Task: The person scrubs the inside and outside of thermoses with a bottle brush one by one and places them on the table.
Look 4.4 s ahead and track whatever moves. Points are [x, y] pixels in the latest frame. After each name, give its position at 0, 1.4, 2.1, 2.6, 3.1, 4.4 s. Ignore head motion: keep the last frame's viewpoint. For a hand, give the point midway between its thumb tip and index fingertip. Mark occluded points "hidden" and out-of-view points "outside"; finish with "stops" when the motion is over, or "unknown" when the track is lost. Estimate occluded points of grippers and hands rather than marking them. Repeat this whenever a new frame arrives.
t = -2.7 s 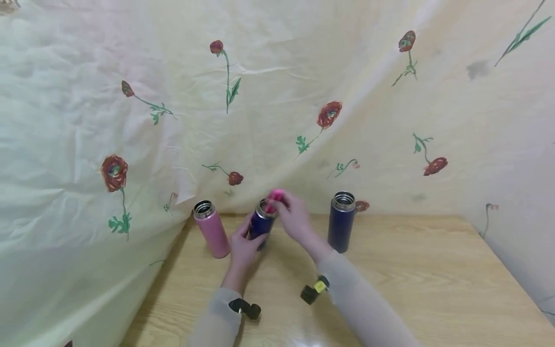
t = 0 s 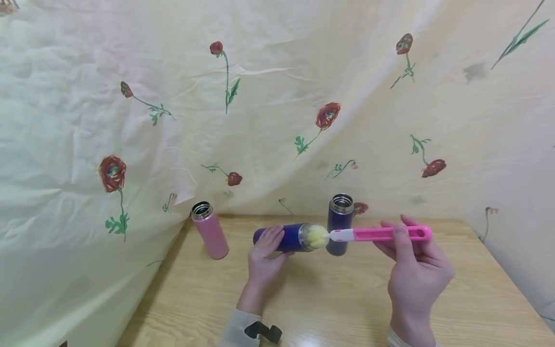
bright blue thermos: [283, 238] [298, 243] [295, 244] [292, 244] [284, 241] [296, 246]
pink bottle brush with yellow sponge: [351, 235] [334, 237] [339, 240] [340, 241] [350, 238] [322, 242]
right hand: [405, 221] [373, 225] [383, 232] [386, 236] [401, 232] [362, 232]

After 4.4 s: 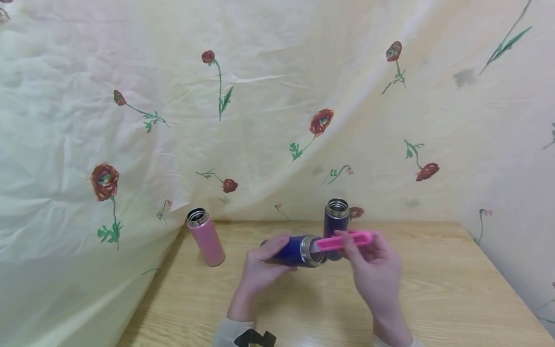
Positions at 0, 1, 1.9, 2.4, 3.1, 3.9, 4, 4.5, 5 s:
bright blue thermos: [292, 251] [287, 248] [275, 247] stops
pink bottle brush with yellow sponge: [317, 246] [331, 240] [357, 238] [392, 237] [363, 231] [363, 229] [363, 229] [367, 229] [368, 229]
left hand: [301, 256] [296, 251] [288, 249] [280, 246] [282, 247] stops
right hand: [357, 235] [373, 233] [417, 224] [457, 228] [419, 223] [417, 222] [418, 222] [421, 222] [423, 225]

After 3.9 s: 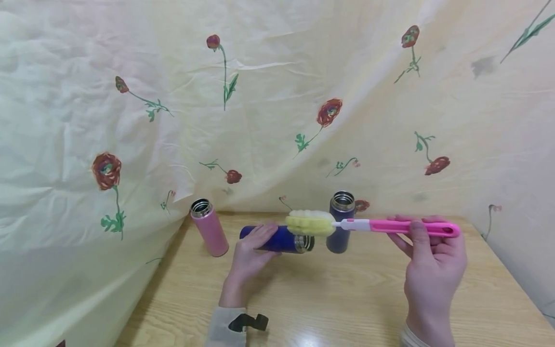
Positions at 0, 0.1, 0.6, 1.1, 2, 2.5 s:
right hand: [428, 220] [429, 219] [432, 220] [434, 222] [422, 224] [415, 225]

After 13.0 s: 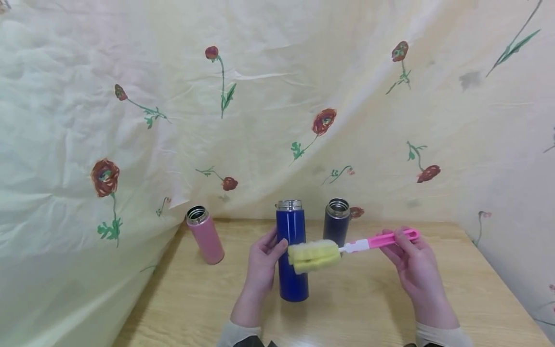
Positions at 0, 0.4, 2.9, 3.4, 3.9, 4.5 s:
bright blue thermos: [292, 252] [290, 249] [301, 260] [300, 257] [298, 256] [293, 252]
pink bottle brush with yellow sponge: hidden [350, 266] hidden [367, 230] [363, 234] [351, 259]
left hand: [294, 231] [291, 230] [308, 241] [306, 238] [300, 236] [294, 232]

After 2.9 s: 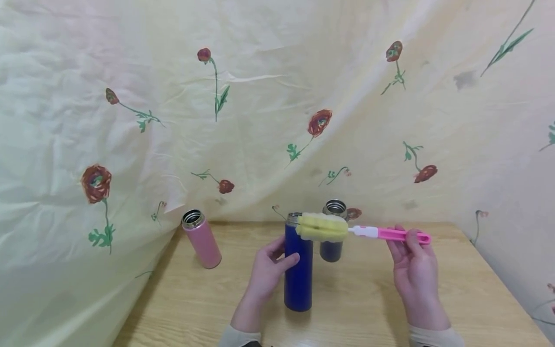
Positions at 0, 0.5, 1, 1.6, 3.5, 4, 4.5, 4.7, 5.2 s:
bright blue thermos: [298, 263] [297, 260] [296, 258] [290, 255] [299, 264] [295, 262] [296, 263] stops
pink bottle brush with yellow sponge: hidden [364, 231] [360, 235] [349, 261] [359, 238] [362, 236] [364, 235] stops
left hand: [305, 244] [303, 240] [297, 238] [291, 235] [309, 247] [309, 246] stops

